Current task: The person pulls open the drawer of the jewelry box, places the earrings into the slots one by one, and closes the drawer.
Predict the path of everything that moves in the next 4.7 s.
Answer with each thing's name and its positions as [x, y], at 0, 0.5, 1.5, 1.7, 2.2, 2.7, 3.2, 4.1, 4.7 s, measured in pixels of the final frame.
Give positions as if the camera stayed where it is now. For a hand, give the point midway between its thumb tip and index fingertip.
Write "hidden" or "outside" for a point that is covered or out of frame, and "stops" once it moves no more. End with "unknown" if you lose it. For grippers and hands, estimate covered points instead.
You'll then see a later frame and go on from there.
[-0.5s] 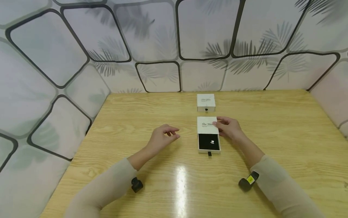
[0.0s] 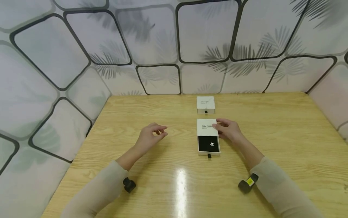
small silver earring: hidden hidden [153, 135] [154, 135] [156, 133] [158, 133] [165, 136] [173, 139] [177, 139]
left hand: [167, 131] [156, 129] [155, 135] [156, 136] [156, 133] [160, 133] [167, 137] [174, 140] [177, 139]

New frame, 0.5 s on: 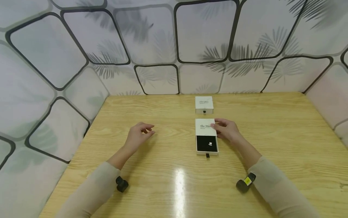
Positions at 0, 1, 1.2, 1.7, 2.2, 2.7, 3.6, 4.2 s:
small silver earring: hidden [151, 135] [152, 135] [154, 132] [157, 133] [163, 136] [171, 139] [175, 138]
left hand: [154, 129] [153, 135] [154, 136] [155, 133] [158, 133] [165, 137] [172, 140] [176, 139]

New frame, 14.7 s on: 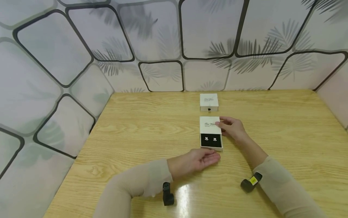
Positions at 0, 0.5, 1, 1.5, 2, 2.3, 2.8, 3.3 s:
left hand: [215, 151] [215, 150] [215, 149] [215, 146] [215, 143] [215, 141] [215, 138] [215, 136]

